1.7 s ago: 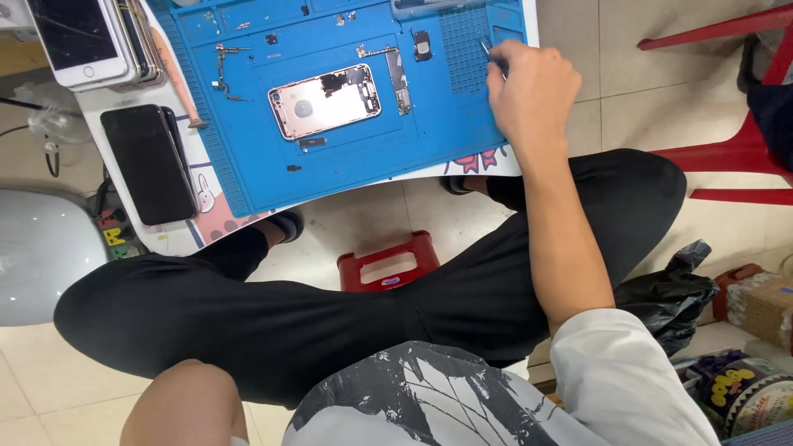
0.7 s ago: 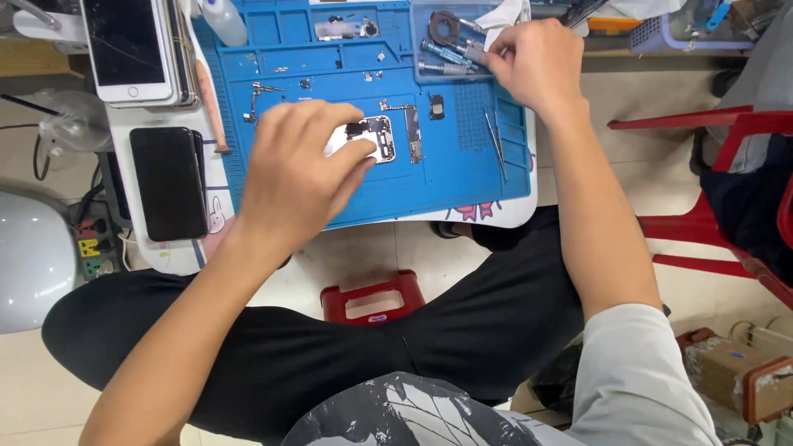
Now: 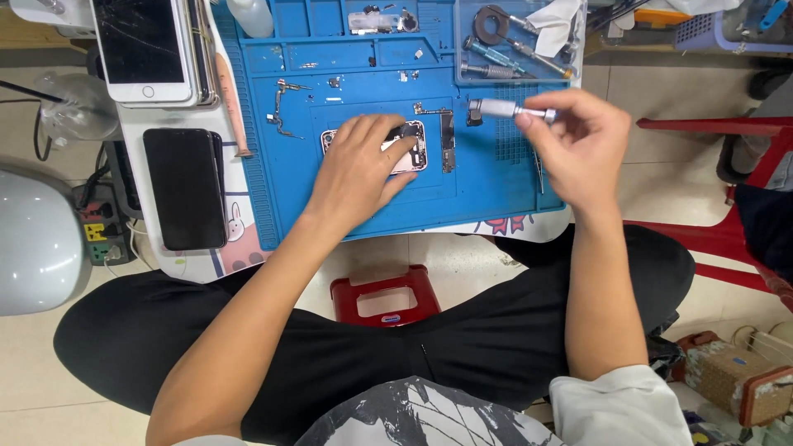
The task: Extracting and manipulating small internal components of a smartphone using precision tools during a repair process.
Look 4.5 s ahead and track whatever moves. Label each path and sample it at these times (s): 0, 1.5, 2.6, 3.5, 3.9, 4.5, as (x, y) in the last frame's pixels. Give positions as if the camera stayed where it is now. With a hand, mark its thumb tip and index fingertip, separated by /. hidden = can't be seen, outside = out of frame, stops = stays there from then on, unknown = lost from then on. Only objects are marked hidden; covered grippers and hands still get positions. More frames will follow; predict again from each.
silver precision screwdriver: (506, 109) (446, 151) (440, 153) (429, 152) (415, 157) (419, 156)
right hand: (521, 111)/(527, 103) (432, 154)/(430, 149) (416, 149)/(427, 136) (423, 143)/(416, 130) (422, 139)/(414, 139) (423, 140)/(415, 132)

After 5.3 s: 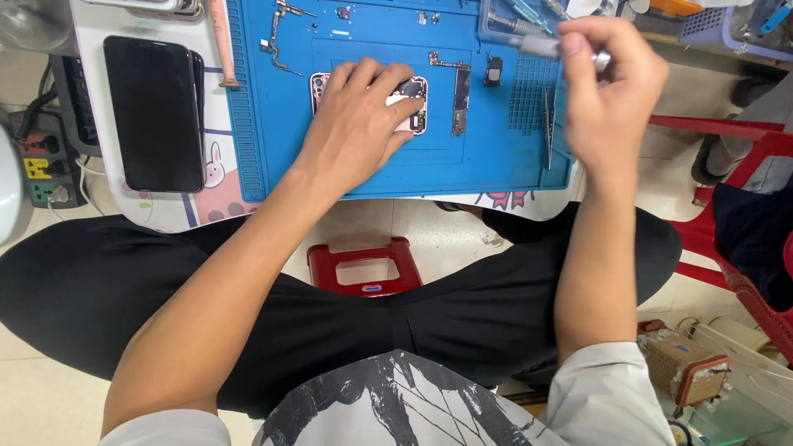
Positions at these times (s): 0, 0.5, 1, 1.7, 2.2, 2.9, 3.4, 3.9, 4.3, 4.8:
metal tweezers: (549, 126) (549, 126) (549, 126) (549, 126) (548, 121) (475, 201) (469, 175) (452, 177) stops
silver precision screwdriver: (551, 48) (572, 6) (557, 19) stops
left hand: (408, 131)/(419, 100) (407, 132)/(415, 100) (407, 130)/(416, 108) (407, 131)/(415, 107) (409, 130)/(417, 104) (407, 90)/(377, 97) (407, 85)/(389, 84) (401, 89)/(404, 81) (400, 105)/(406, 89) (409, 130)/(403, 103)
right hand: (567, 35)/(554, 34) (575, 20)/(575, 2) (576, 26)/(573, 5) (575, 261)/(616, 248) (538, 123)/(555, 119) (488, 186)/(481, 179) (437, 178)/(440, 170) (423, 178)/(427, 175) stops

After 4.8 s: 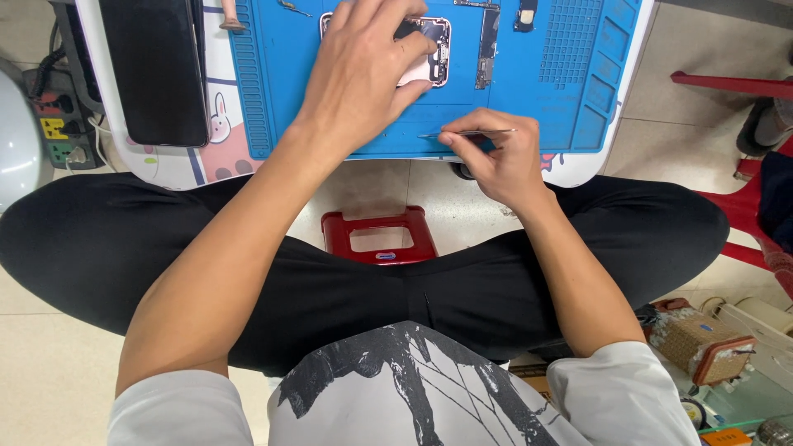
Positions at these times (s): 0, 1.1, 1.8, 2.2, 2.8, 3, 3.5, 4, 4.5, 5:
metal tweezers: (471, 133) (505, 99) (525, 34) (515, 33) (508, 36) (507, 36) (505, 36) (476, 49) (477, 50) (485, 47)
left hand: (428, 81)/(422, 48) (416, 57)/(425, 27) (432, 82)/(431, 50) (431, 81)/(433, 49) (431, 81)/(431, 51) (431, 82)/(430, 52) (433, 82)/(431, 51) stops
right hand: (442, 134)/(445, 132) (475, 94)/(468, 108) (497, 21)/(491, 29) (486, 24)/(481, 35) (479, 25)/(474, 36) (479, 26)/(475, 36) (477, 29)/(474, 36) (461, 44)/(461, 49) stops

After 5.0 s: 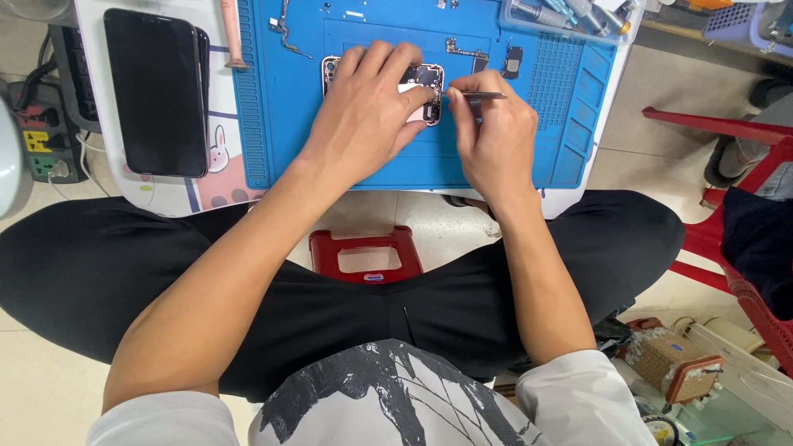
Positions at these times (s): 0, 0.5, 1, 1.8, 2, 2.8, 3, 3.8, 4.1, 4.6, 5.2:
metal tweezers: (473, 95) (474, 95) (476, 96) (476, 96) (475, 95) (499, 95) (529, 122) (476, 120) (472, 116) stops
left hand: (425, 120)/(427, 90) (424, 121)/(426, 92) (424, 120)/(427, 92) (422, 119)/(426, 91) (422, 119)/(425, 91) (420, 123)/(434, 60) stops
right hand: (456, 89)/(455, 94) (458, 90)/(458, 95) (458, 91)/(459, 95) (459, 89)/(456, 93) (457, 91)/(457, 93) (477, 87)/(474, 88) (504, 108)/(503, 99) (477, 117)/(471, 118) (476, 113)/(469, 115) stops

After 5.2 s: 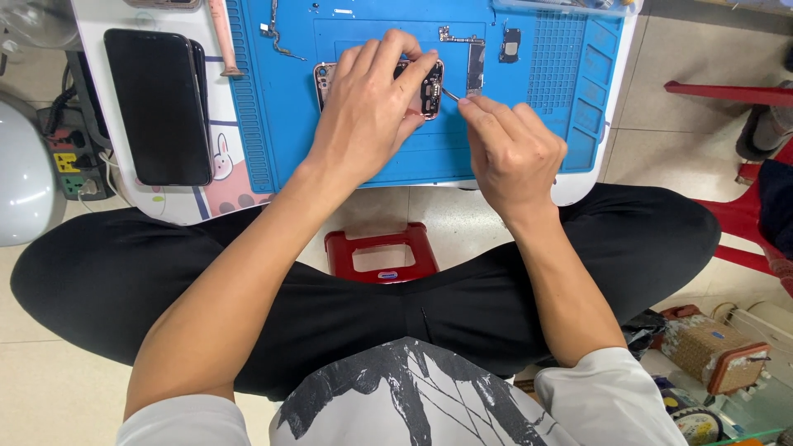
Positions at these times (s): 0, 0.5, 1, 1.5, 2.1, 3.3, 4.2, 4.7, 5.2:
metal tweezers: (467, 105) (467, 107) (471, 102) (469, 105) (467, 105) (579, 100) (591, 102) stops
silver precision screwdriver: outside outside outside outside outside outside outside outside (552, 73)
left hand: (419, 110)/(429, 55) (418, 112)/(428, 52) (421, 116)/(422, 74) (421, 116)/(425, 79) (421, 116)/(424, 77) (421, 116)/(427, 78) (415, 122)/(421, 87) stops
right hand: (471, 103)/(463, 104) (471, 103)/(463, 103) (472, 105)/(465, 97) (469, 105)/(461, 99) (468, 105)/(460, 98) (571, 92)/(577, 99) outside outside (536, 49)/(543, 58)

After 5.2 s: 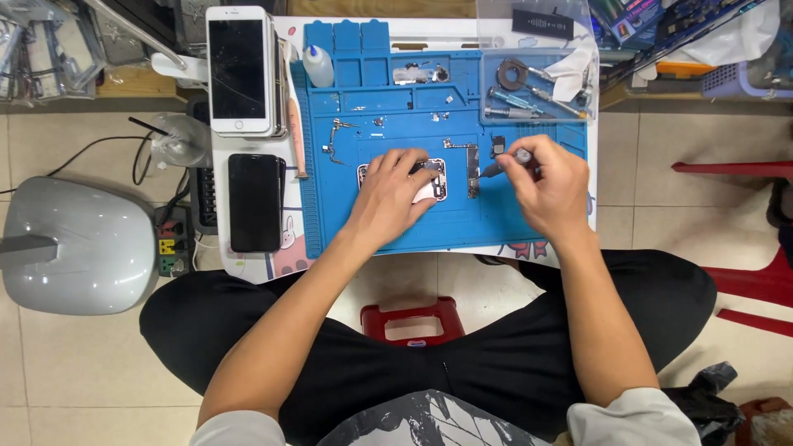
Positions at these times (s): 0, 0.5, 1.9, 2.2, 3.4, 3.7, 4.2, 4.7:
silver precision screwdriver: (506, 164) (475, 167) (463, 161) (463, 162) (432, 163) (433, 165) (436, 167) (441, 170)
right hand: (505, 149)/(512, 154) (461, 169)/(468, 165) (452, 165)/(454, 163) (452, 166)/(454, 164) (453, 162)/(444, 158) (453, 157)/(446, 152) (454, 153)/(449, 147) (455, 155)/(458, 156)

